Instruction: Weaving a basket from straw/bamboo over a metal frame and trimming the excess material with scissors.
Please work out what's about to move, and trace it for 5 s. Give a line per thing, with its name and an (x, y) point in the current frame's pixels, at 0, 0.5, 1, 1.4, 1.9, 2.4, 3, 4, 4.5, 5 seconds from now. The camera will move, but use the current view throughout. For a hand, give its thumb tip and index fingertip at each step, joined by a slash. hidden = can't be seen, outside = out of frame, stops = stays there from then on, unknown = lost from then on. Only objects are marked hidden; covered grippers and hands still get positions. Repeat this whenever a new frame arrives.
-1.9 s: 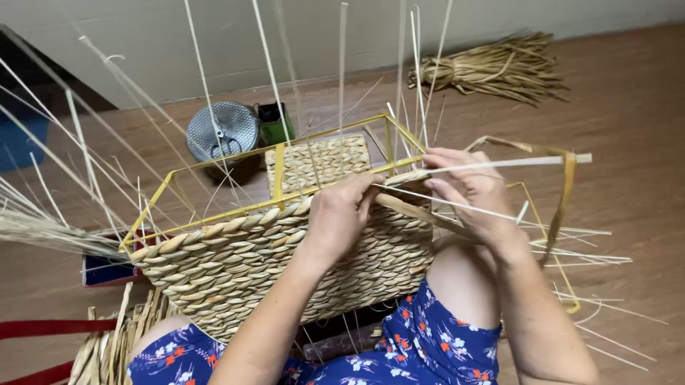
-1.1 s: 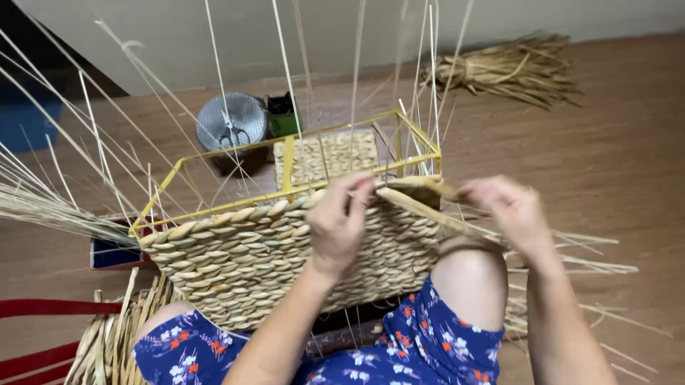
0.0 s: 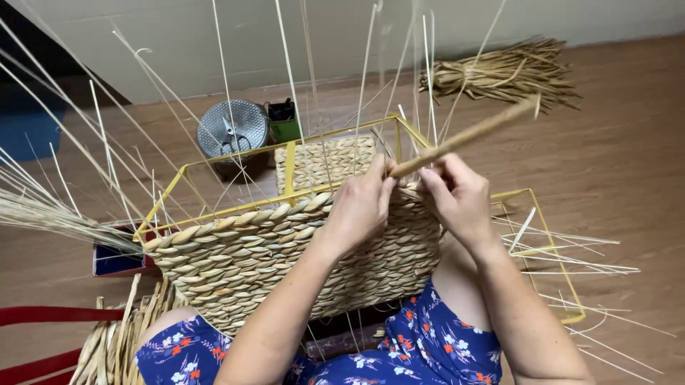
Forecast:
short thick straw strand: (464, 137) (480, 160) (458, 171) (458, 180) (443, 188) (430, 196) (469, 210) (386, 259) (376, 264) (368, 271)
long thin straw strand: (430, 201) (429, 210) (434, 206) (462, 195) (504, 174) (512, 177) (508, 172) (461, 191) (460, 211) (469, 222)
left hand: (392, 177)/(389, 169) (401, 180)/(400, 171) (381, 178)/(381, 171) (409, 185)/(409, 170) (413, 179)/(410, 171) (420, 170)/(411, 162) (417, 161)/(412, 160) (435, 193)/(423, 182) (428, 190)/(422, 164) (426, 185)/(422, 168)
right hand: (424, 174)/(423, 154) (437, 174)/(442, 153) (453, 180)/(470, 168) (462, 202)/(468, 194) (430, 171)/(432, 154) (481, 171)/(449, 166) (459, 170)/(462, 172) (452, 169)/(436, 156) (444, 189)/(443, 188) (446, 157)/(437, 156)

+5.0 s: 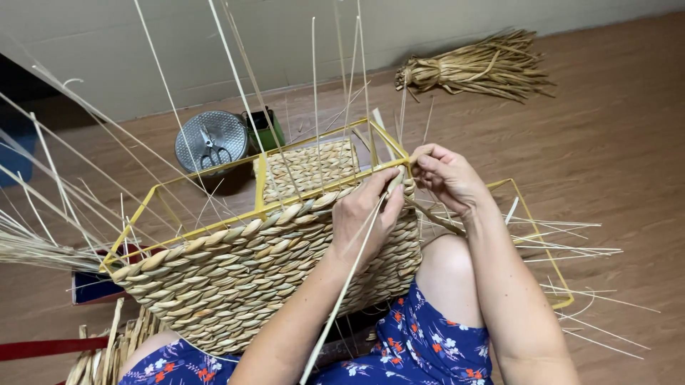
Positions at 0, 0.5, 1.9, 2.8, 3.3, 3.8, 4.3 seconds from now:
short thick straw strand: (348, 278) (443, 138) (451, 150) (438, 128) (428, 127) stops
long thin straw strand: (444, 222) (439, 206) (425, 175) (418, 190) (405, 175) (403, 173) (399, 175)
left hand: (400, 188)/(395, 171) (381, 186)/(379, 178) (391, 187)/(399, 165) (390, 178)/(387, 170) (394, 178)/(390, 171) (394, 182)/(387, 175) (403, 189)/(390, 184)
right hand: (422, 158)/(413, 156) (466, 125)/(466, 128) (407, 165)/(408, 158) (409, 176)/(402, 167) (407, 180)/(399, 171) (406, 179)/(397, 161) (408, 178)/(400, 158)

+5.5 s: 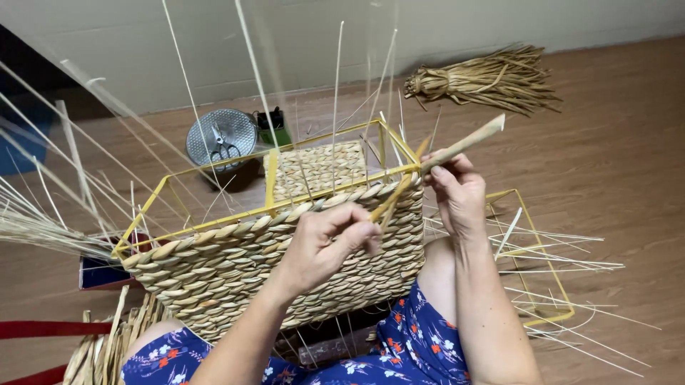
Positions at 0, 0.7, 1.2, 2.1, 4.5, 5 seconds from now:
woven straw basket on yellow metal frame: (285, 244) (283, 242) (281, 252) (279, 253) hidden (311, 240)
short thick straw strand: (463, 143) (392, 177) (405, 168) (369, 186) hidden (402, 168)
long thin straw strand: (392, 199) (383, 256) (376, 277) (397, 278) hidden (408, 235)
long wide straw strand: hidden hidden hidden hidden (115, 374) outside
left hand: (370, 226)/(374, 234) (357, 317)/(352, 302) (388, 180)/(384, 159) (349, 205)/(343, 198) (151, 314)/(147, 313) outside
right hand: (436, 170)/(435, 157) (411, 178)/(409, 164) (410, 173)/(411, 166) (400, 168)/(402, 162) unknown

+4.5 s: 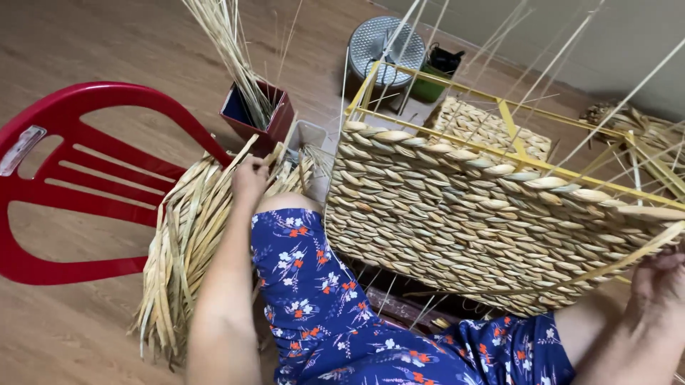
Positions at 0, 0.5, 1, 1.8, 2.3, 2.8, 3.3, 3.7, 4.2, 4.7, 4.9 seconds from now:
woven straw basket on yellow metal frame: hidden (455, 198) (453, 195) (489, 202) (494, 206) (493, 205) (500, 206) (503, 208) (503, 206) (491, 201) (499, 204)
long thin straw strand: hidden (565, 255) (552, 262) (601, 274) (610, 277) (610, 195) (596, 195) (648, 245) (581, 239) (486, 203) (479, 189)
long wide straw strand: (219, 198) (193, 204) (291, 202) (472, 199) (465, 214) (433, 225) (425, 227) (430, 227) (446, 243) (448, 196) (449, 191)
left hand: (266, 169)/(262, 165) (184, 127)/(186, 120) unknown

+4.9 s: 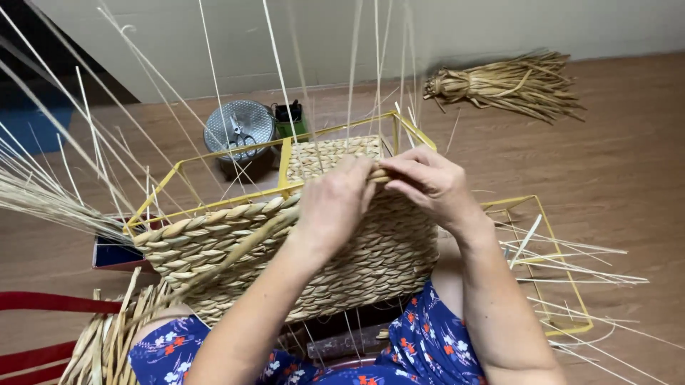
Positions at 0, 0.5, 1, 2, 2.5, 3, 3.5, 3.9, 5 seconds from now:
long thin straw strand: (273, 230) (318, 225) (360, 220) (307, 243) (278, 255) (328, 218) (350, 199) (223, 167) (171, 179)
long wide straw strand: (246, 246) (267, 217) (301, 248) (260, 292) (243, 283) (287, 211) (246, 295) (339, 204) (221, 197)
left hand: (372, 185)/(368, 168) (380, 188)/(377, 164) (364, 175)/(378, 167) (375, 196)/(368, 189) (371, 206)/(361, 195) (300, 171)/(326, 186) (367, 170)/(365, 161) (333, 208)/(290, 146) (340, 201)/(335, 191)
right hand: (387, 183)/(383, 159) (397, 162)/(397, 155) (398, 159)/(395, 149) (389, 173)/(389, 167) (393, 154)/(392, 148) (371, 173)/(372, 165) (379, 167)/(379, 158) (368, 172)/(356, 163) (357, 169)/(357, 160)

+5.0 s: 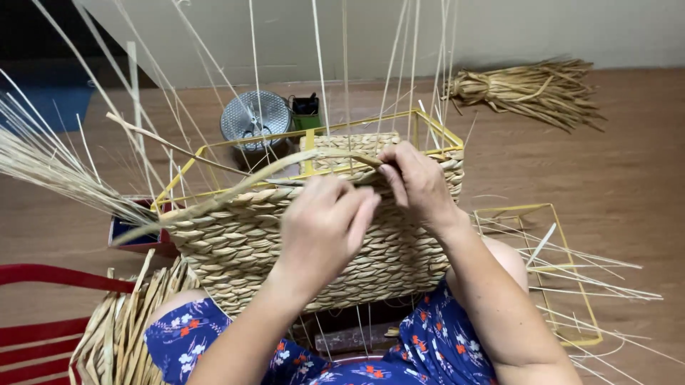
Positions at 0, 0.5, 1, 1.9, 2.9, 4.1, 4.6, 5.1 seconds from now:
long thin straw strand: (203, 160) (213, 164) (229, 195) (238, 206) (358, 198) hidden (238, 196) hidden
long wide straw strand: (252, 182) (283, 204) (238, 204) (221, 253) (255, 231) (304, 270) (231, 269) (189, 190)
left hand: (370, 194)/(365, 184) (385, 150)/(380, 130) (299, 168)/(319, 123) (316, 212)/(306, 202) (341, 213)/(339, 206) (335, 187)/(341, 172) (326, 208)/(321, 171) (297, 194)/(284, 180)
right hand: (384, 163)/(385, 155) (394, 163)/(392, 151) (380, 159)/(380, 152) (391, 157)/(387, 138) (388, 174)/(374, 156) (358, 164)/(352, 155) (366, 161)/(366, 147) (344, 173)/(346, 162)

